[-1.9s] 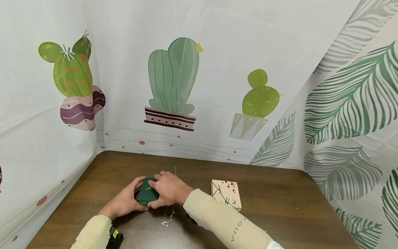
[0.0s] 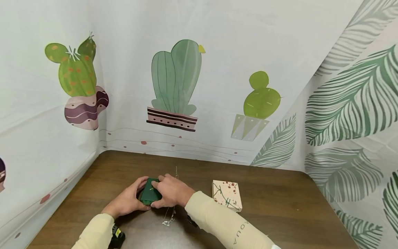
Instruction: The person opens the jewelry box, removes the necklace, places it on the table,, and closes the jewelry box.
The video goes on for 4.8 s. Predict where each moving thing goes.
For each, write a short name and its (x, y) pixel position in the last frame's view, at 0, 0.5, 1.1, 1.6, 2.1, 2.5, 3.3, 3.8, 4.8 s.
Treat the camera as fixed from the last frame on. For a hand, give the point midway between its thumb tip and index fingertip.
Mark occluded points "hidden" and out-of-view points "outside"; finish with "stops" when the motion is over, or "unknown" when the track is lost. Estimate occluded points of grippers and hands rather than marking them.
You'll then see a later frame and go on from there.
dark green jewelry box: (150, 193) (150, 193) (151, 196) (152, 194) (153, 196) (157, 194) (161, 195) (163, 195) (172, 198)
left hand: (151, 193) (150, 193) (152, 194) (152, 194) (152, 194) (148, 192) (157, 195) (159, 197) (169, 185)
right hand: (153, 195) (152, 196) (152, 197) (152, 196) (152, 196) (156, 195) (167, 191) (174, 191) (194, 187)

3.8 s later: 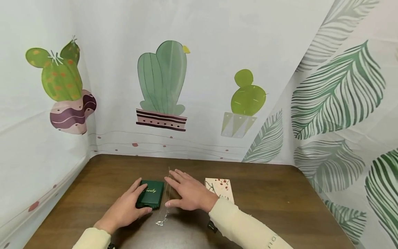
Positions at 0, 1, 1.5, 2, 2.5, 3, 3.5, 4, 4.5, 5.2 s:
left hand: (151, 198) (161, 186) (174, 184) (191, 186) (201, 193) (206, 196) stops
right hand: (166, 191) (186, 186) (195, 184) (208, 182) (218, 185) (221, 190) (222, 192) stops

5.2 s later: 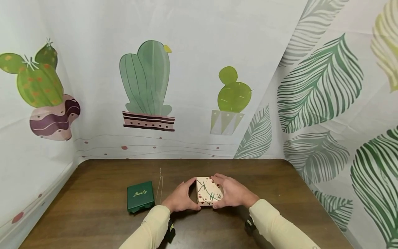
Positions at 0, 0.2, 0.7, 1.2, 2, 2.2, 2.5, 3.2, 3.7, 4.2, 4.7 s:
cream floral box lid: (209, 190) (209, 191) (209, 191) (206, 189) (205, 185) (204, 185) (203, 185) (203, 183) (203, 181) (200, 181) (199, 180)
left hand: (200, 193) (200, 193) (200, 190) (197, 187) (194, 180) (194, 179) (194, 177) (195, 176) stops
right hand: (214, 192) (213, 192) (213, 189) (211, 186) (209, 179) (209, 178) (208, 177) (207, 177) stops

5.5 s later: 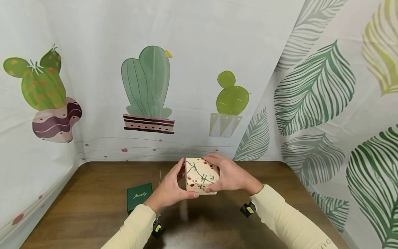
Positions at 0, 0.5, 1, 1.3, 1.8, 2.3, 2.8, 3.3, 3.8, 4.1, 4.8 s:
cream floral box lid: (201, 174) (204, 173) (207, 173) (209, 173) (213, 172) (216, 172) (219, 171) (223, 171) (225, 171) stops
cream box base with black insert and necklace: (200, 192) (196, 190) (190, 180) (192, 179) (194, 179) (194, 179) (193, 179) (193, 179) (192, 179) (192, 181) (191, 187)
left hand: (192, 175) (192, 176) (190, 176) (190, 176) (189, 178) (188, 178) (187, 178) (186, 179) (185, 179) (186, 181) (185, 187)
right hand: (204, 174) (206, 174) (210, 173) (213, 173) (216, 172) (220, 172) (223, 172) (226, 172) (230, 171) stops

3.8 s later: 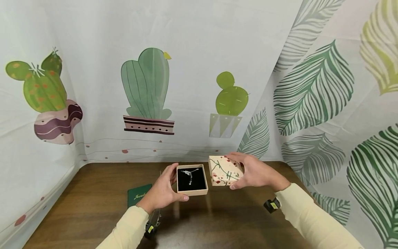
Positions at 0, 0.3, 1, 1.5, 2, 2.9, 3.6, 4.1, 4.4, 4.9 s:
cream box base with black insert and necklace: (192, 180) (192, 182) (192, 188) (192, 191) (192, 193) (193, 197) stops
left hand: (185, 180) (186, 181) (186, 188) (186, 191) (186, 193) (187, 197) (187, 198) (187, 199) (187, 199) (184, 201)

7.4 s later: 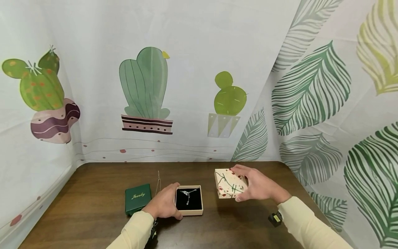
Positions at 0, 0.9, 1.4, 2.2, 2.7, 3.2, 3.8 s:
cream floral box lid: (231, 183) (230, 189) (231, 194) (232, 199) stops
right hand: (235, 184) (234, 191) (236, 195) (236, 202) (235, 203) (235, 203) (233, 193)

